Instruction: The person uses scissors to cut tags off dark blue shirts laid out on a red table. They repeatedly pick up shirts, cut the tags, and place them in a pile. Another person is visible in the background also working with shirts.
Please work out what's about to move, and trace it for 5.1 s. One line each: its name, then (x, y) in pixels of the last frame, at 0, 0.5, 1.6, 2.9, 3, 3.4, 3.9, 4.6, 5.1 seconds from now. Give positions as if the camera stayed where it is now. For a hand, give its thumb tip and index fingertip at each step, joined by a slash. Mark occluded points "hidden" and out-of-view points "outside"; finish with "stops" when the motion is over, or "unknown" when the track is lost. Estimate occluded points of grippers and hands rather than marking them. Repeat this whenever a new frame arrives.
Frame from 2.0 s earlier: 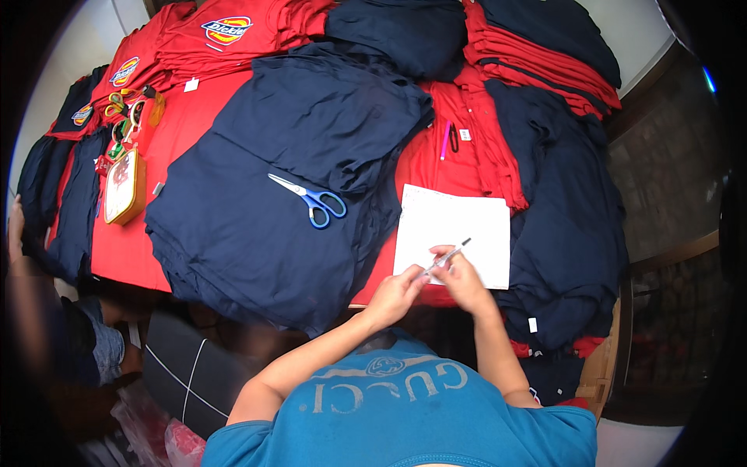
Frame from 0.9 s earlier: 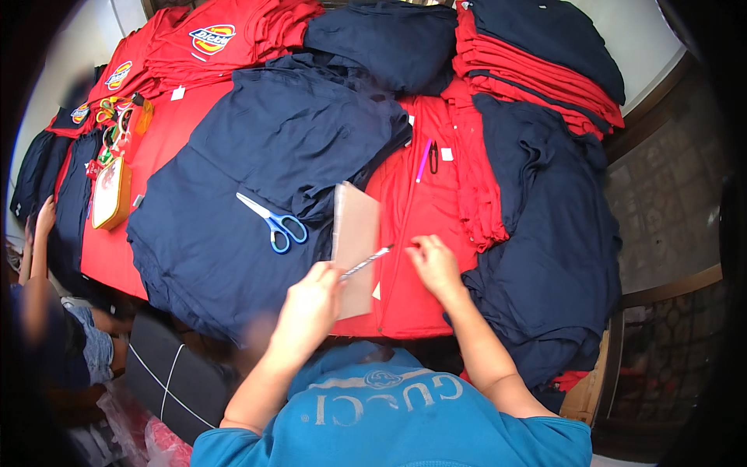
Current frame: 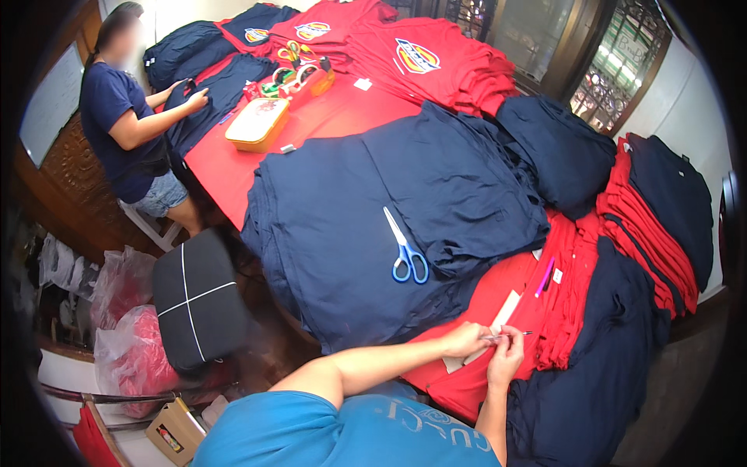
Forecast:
notebook with tan cover: (479, 351) (365, 158) hidden hidden hidden hidden hidden hidden hidden
blue-handled scissors: (404, 248) (404, 248) (405, 245) (380, 356) (369, 359) (323, 301) (579, 277) (374, 353) (352, 370)
dark blue shirt: (373, 233) (373, 233) (373, 233) (361, 242) (364, 235) (370, 226) (467, 195) stops
left hand: (491, 339)/(488, 338) (350, 186)/(360, 189) (327, 60)/(334, 42) (340, 359)/(347, 354) (339, 356)/(340, 355) (304, 324)/(313, 318) (311, 316)/(303, 303) (341, 317)/(351, 306) (323, 326)/(326, 315)
right hand: (503, 336)/(502, 331) (459, 308)/(456, 301) (406, 280)/(408, 267) (375, 379)/(388, 354) (368, 381)/(378, 353) (343, 303)/(335, 278) (561, 276)/(578, 271) (372, 385)/(388, 356) (359, 402)/(372, 372)

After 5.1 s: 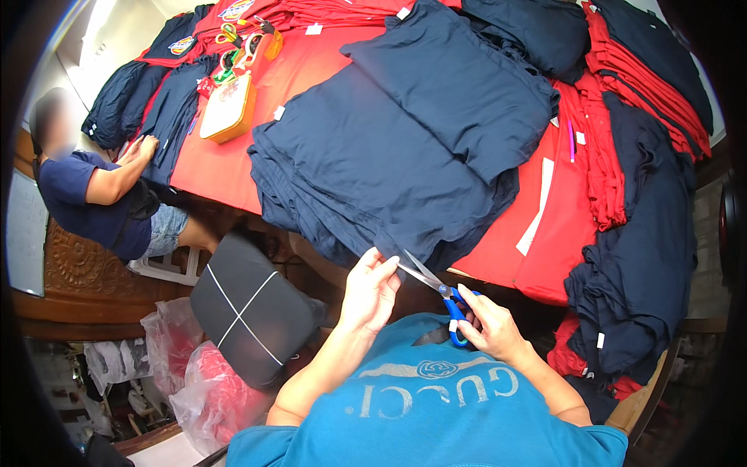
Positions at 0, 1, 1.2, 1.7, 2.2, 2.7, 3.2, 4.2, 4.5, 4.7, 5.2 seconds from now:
blue-handled scissors: (445, 292) (434, 291) (434, 286) (425, 283) (411, 275) (399, 261) (388, 247) (368, 224) (366, 225) (363, 216) (351, 204)
dark blue shirt: (379, 169) (382, 177) (382, 176) (378, 177) (374, 175) (370, 169) (368, 163) (367, 157) stops
left hand: (395, 260)/(394, 247) (410, 281)/(404, 249) (411, 284)/(406, 253) (404, 284)/(399, 251) (390, 271)/(387, 246) (378, 256)/(373, 232) (360, 237)/(358, 216) (339, 216)/(338, 200) (332, 205)/(331, 189) (334, 208)/(332, 190) (327, 196)/(325, 176)
right hand: (460, 325)/(461, 286) (447, 324)/(446, 285) (449, 319)/(444, 286) (440, 313)/(435, 280) (425, 307)/(422, 269) (415, 292)/(411, 258) (404, 276)/(401, 244) (381, 254)/(380, 220) (382, 251)/(378, 220) (378, 242)/(375, 215) (363, 232)/(364, 201)

